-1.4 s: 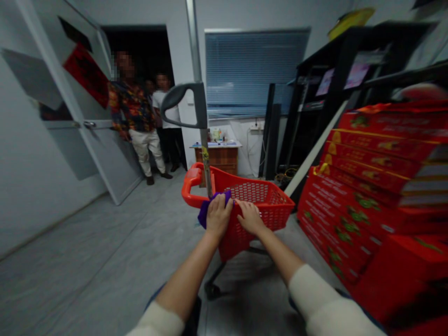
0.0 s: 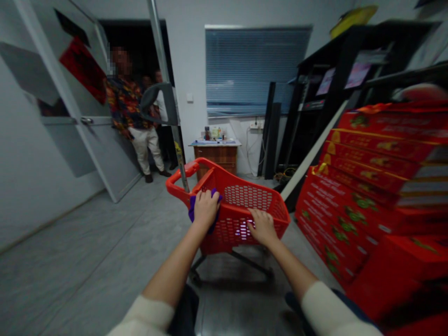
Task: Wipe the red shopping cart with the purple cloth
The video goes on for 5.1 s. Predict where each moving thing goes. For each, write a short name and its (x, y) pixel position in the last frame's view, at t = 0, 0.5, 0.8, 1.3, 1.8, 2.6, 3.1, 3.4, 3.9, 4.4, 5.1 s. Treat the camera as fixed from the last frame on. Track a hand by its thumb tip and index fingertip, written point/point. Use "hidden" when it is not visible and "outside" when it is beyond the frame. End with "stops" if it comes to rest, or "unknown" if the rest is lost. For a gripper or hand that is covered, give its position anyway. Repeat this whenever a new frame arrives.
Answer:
red shopping cart: (232, 211) (232, 211) (229, 208) (227, 208) (226, 207) (226, 207) (227, 203) (227, 201) (226, 197) stops
purple cloth: (202, 208) (212, 214) (225, 219) (224, 220) (230, 221) (230, 221) (231, 224) (245, 233) (235, 232) (213, 229) (207, 231)
left hand: (219, 200)/(217, 197) (224, 205)/(223, 200) (240, 210)/(237, 205) (239, 210)/(236, 206) (244, 213)/(242, 208) (243, 213)/(241, 206) (241, 213)/(239, 207) (256, 227)/(255, 219) (247, 227)/(247, 219) (228, 221)/(228, 215) (220, 221)/(217, 214)
right hand: (250, 222)/(248, 209) (256, 224)/(255, 211) (250, 226)/(251, 211) (255, 230)/(255, 215) (262, 229)/(261, 220) (268, 230)/(263, 225) (269, 231)/(261, 223) (263, 229)/(258, 224) (257, 222)/(255, 219) (246, 221)/(244, 220) (237, 222)/(235, 222)

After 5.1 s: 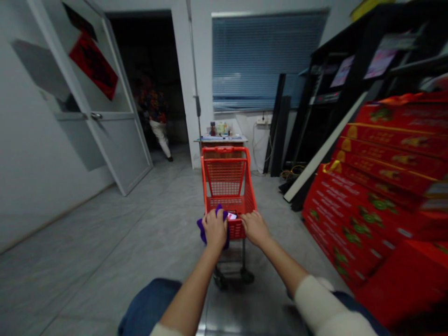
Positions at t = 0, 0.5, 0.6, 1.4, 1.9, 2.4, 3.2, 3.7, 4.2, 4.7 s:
red shopping cart: (228, 193) (230, 193) (230, 193) (231, 194) (231, 192) (231, 192) (237, 194) (242, 194) (248, 197) (253, 199)
left hand: (225, 217)/(222, 211) (222, 216)/(220, 209) (228, 218)/(226, 211) (210, 219)/(206, 214) (203, 218)/(192, 218) (201, 219)/(194, 219) (208, 218)/(200, 211) (214, 212)/(214, 204) (212, 212)/(213, 207) (218, 213)/(218, 201)
right hand: (242, 219)/(241, 219) (243, 218)/(241, 218) (242, 218)/(241, 218) (236, 220)/(232, 218) (228, 223)/(223, 215) (227, 218)/(223, 215) (222, 216)/(218, 213) (231, 208)/(230, 205) (235, 206)/(233, 202) (235, 206)/(230, 203)

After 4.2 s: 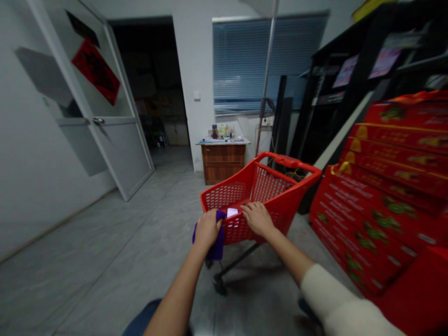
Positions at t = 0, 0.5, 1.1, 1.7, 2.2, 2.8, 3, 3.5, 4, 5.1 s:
red shopping cart: (256, 202) (261, 205) (265, 207) (265, 208) (263, 208) (263, 206) (264, 206) (261, 206) (261, 205) (256, 201)
purple cloth: (213, 237) (219, 228) (226, 226) (235, 227) (233, 225) (244, 222) (240, 222) (262, 220) (263, 219) (263, 212)
left hand: (219, 219)/(219, 213) (225, 220)/(224, 207) (228, 215)/(226, 206) (241, 208)/(235, 205) (239, 206)/(231, 203) (249, 204)/(243, 202) (246, 205)/(241, 203) (267, 203)/(260, 200) (268, 200)/(261, 199) (270, 194)/(264, 192)
right hand: (243, 212)/(240, 207) (243, 212)/(237, 209) (241, 214)/(234, 210) (258, 211)/(255, 210) (255, 212)/(251, 210) (269, 209)/(269, 207) (279, 207)/(277, 201) (286, 206)/(281, 203) (299, 201)/(295, 199) (305, 198)/(300, 189)

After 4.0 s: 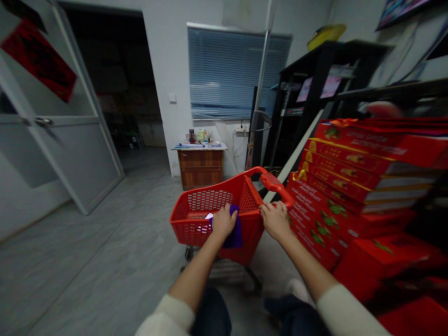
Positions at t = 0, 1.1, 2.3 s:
red shopping cart: (229, 217) (223, 214) (223, 207)
left hand: (235, 211)/(230, 210) (236, 206)/(232, 203) (241, 207)/(241, 200)
right hand: (261, 211)/(258, 209) (264, 209)/(262, 200) (256, 206)/(255, 194)

